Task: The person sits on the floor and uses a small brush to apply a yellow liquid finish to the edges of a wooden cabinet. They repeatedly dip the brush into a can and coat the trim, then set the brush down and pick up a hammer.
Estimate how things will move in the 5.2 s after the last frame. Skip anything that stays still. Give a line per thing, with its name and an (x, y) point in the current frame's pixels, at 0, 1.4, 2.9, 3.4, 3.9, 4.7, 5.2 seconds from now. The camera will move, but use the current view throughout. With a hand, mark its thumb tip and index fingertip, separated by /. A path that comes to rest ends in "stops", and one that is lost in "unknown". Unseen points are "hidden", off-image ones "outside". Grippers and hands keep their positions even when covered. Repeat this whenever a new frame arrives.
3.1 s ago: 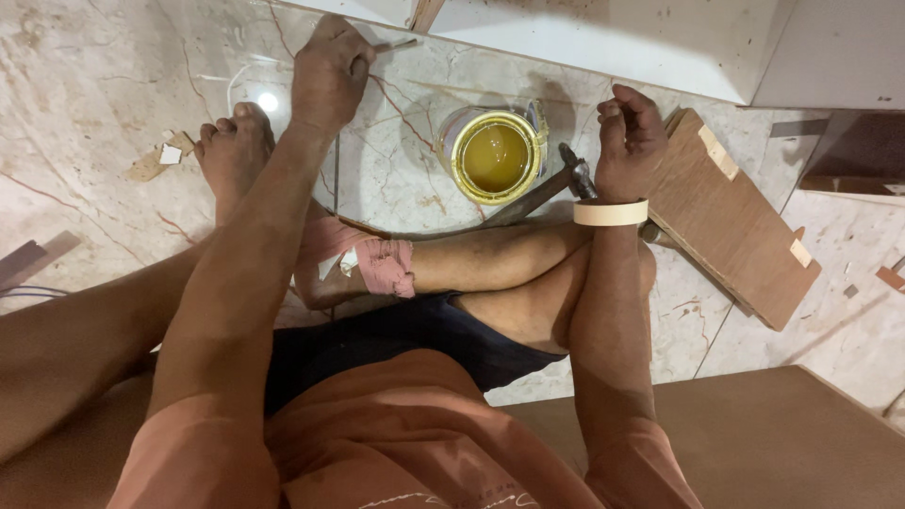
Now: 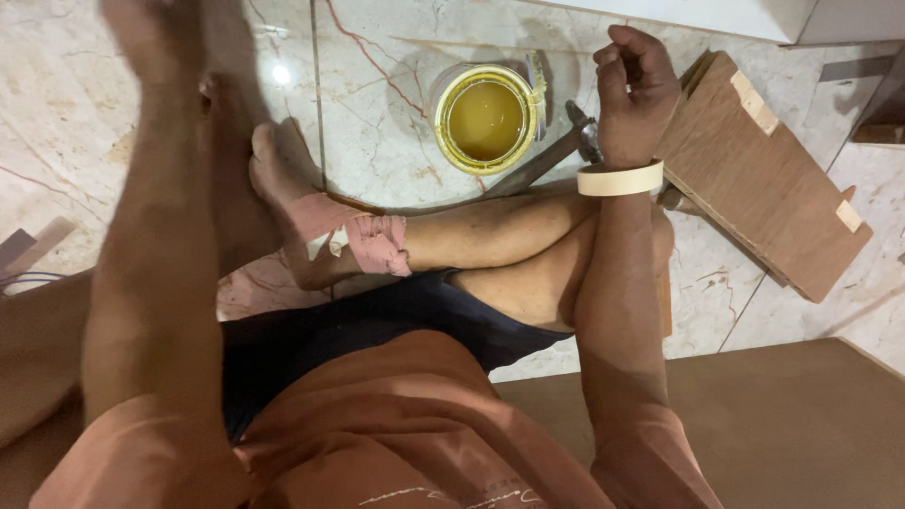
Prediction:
small orange laminate strip applicator: hidden (438, 141) outside (404, 10) (358, 9) (361, 82) (400, 81)
open yellow adhesive can with attached lid: (484, 117) (484, 117) (484, 117) (484, 117) (484, 117) (484, 117) (446, 133)
left hand: outside (412, 121)/(398, 112) outside (370, 19)/(372, 13) (322, 21)/(321, 14) (353, 112)/(353, 114) (381, 111)/(380, 111)
right hand: (611, 61)/(617, 34) (550, 120)/(547, 86) (554, 92)/(548, 64) (553, 95)/(548, 67) (549, 97)/(548, 66) (491, 189)/(492, 162) (425, 180)/(483, 124)

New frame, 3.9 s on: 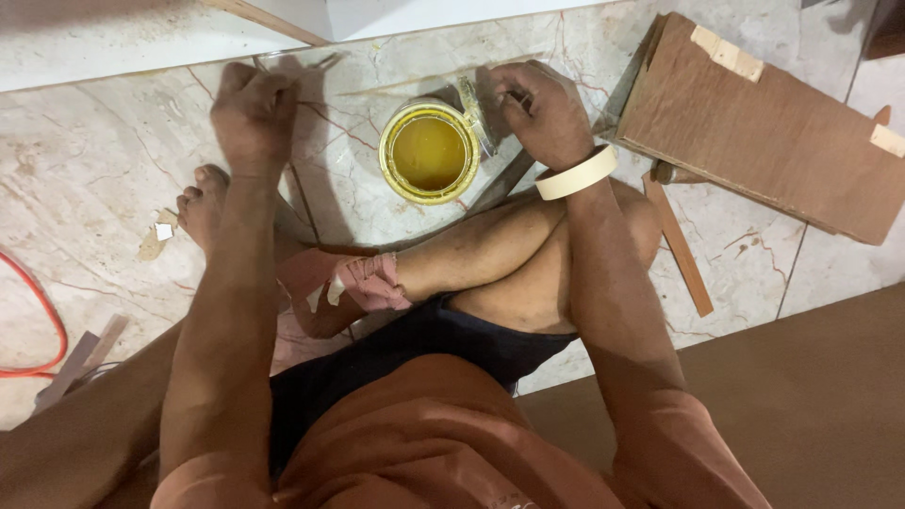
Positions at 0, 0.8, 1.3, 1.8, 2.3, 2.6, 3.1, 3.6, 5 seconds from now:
small orange laminate strip applicator: (314, 68) (329, 134) (354, 126) outside (318, 93) (231, 179) (150, 182) (376, 102) (426, 74)
open yellow adhesive can with attached lid: (428, 148) (428, 148) (412, 159) outside outside stops
ball-peen hammer: (506, 178) (506, 178) (506, 178) (506, 178) (506, 178) (487, 179) (624, 256) (729, 315) (729, 315)
left hand: (286, 88)/(282, 82) (329, 163)/(330, 164) (344, 158)/(344, 158) outside (309, 117)/(304, 110) (226, 206)/(219, 193) (147, 228)/(149, 188) (362, 129)/(358, 121) (401, 89)/(404, 80)
right hand: (507, 99)/(495, 70) (479, 201)/(475, 174) (407, 209)/(450, 142) (421, 4)/outside (553, 159)/(562, 112) (517, 206)/(510, 175) (503, 266)/(502, 239) (655, 306)/(677, 303) (685, 320)/(712, 313)

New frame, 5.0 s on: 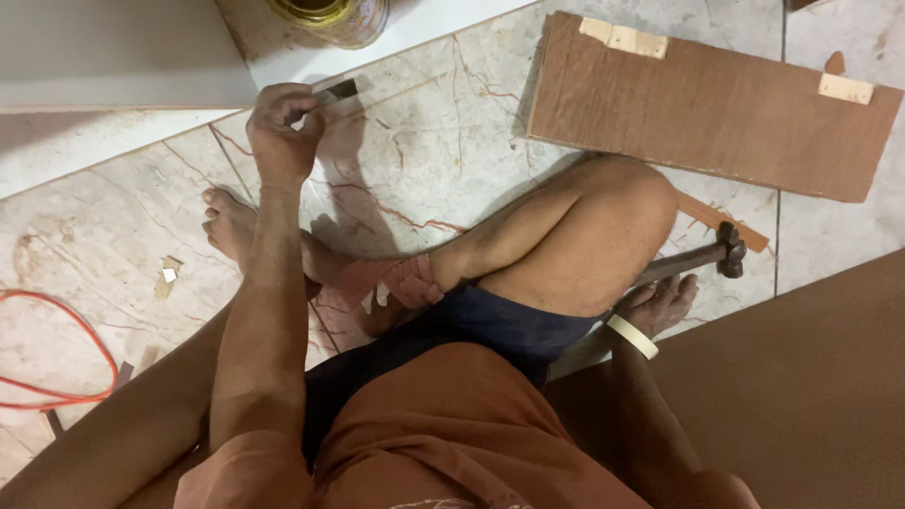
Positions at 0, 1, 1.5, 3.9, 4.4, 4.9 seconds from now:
small orange laminate strip applicator: (331, 95) (331, 87) (323, 84) hidden hidden (277, 91)
left hand: (314, 111)/(312, 103) (309, 99)/(321, 100) (305, 104)/(315, 97) (267, 79)/(268, 92) (216, 110)/(204, 119) (235, 83)/(239, 94)
right hand: (651, 283)/(678, 273) (649, 289)/(677, 276) (648, 289)/(675, 276) (640, 304)/(666, 292) stops

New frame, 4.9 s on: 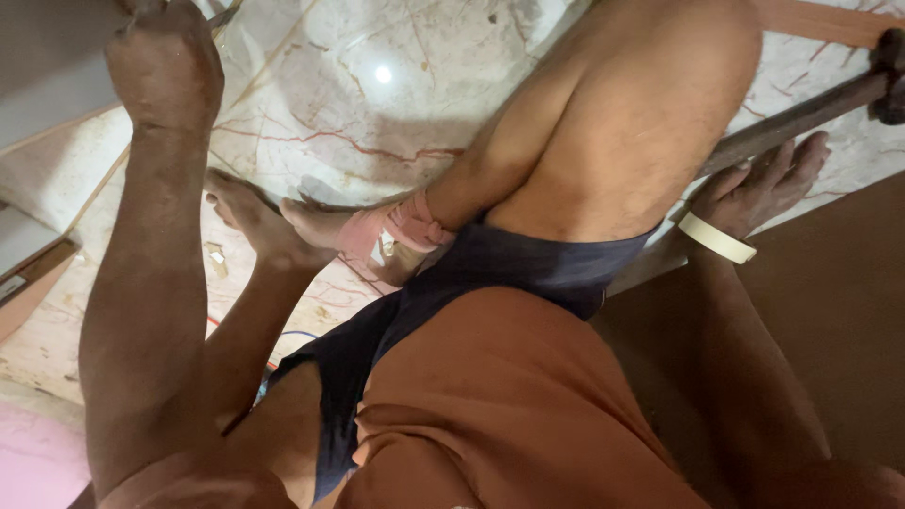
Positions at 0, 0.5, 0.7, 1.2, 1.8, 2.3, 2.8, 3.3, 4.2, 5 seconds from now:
small orange laminate strip applicator: (221, 18) outside outside outside outside (215, 50) (209, 69) outside outside outside
left hand: (173, 26)/(183, 39) outside outside outside outside (200, 78)/(192, 65) (206, 96)/(202, 95) (242, 31)/(239, 28) (248, 3)/outside outside

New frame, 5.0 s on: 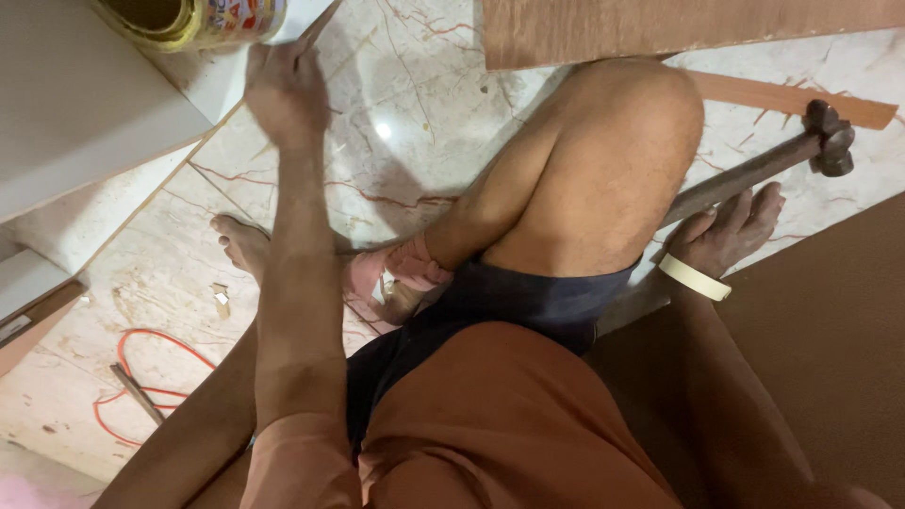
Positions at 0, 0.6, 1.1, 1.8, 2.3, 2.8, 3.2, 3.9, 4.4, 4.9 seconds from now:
small orange laminate strip applicator: (317, 28) (235, 83) (200, 47) outside outside (85, 9) outside outside outside outside
left hand: (298, 54)/(298, 51) (213, 108)/(211, 111) outside outside (99, 40)/(83, 31) (133, 61)/(111, 55) (350, 6)/(346, 4) (334, 14)/(333, 10) outside outside
right hand: (711, 208)/(746, 187) (710, 198)/(748, 179) (712, 189)/(745, 166) (709, 188)/(743, 163) (709, 198)/(746, 172) stops

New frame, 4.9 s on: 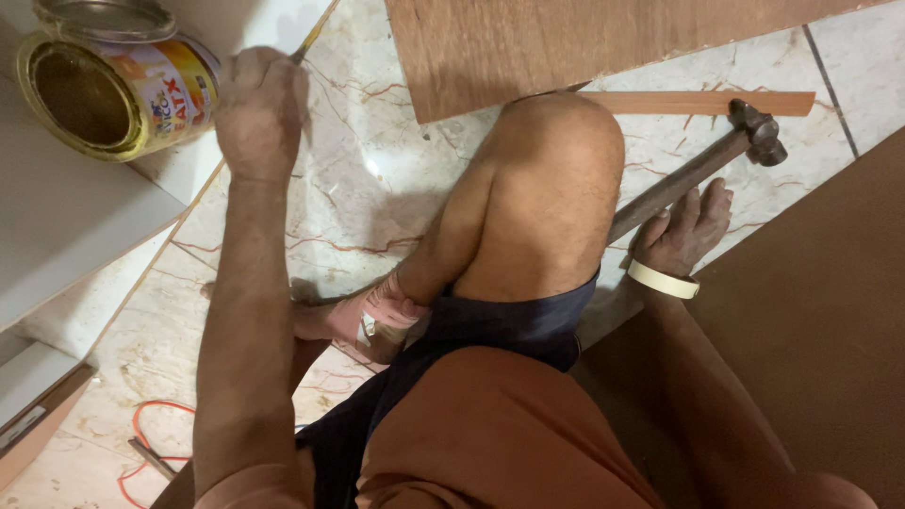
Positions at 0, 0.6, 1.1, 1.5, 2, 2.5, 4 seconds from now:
small orange laminate strip applicator: (303, 49) (285, 80) outside (310, 25) outside (279, 77) hidden
left hand: (287, 74)/(288, 78) (274, 97)/(273, 93) (318, 6)/outside (291, 46)/(295, 38) (301, 27)/(307, 20) (263, 98)/(262, 94) outside

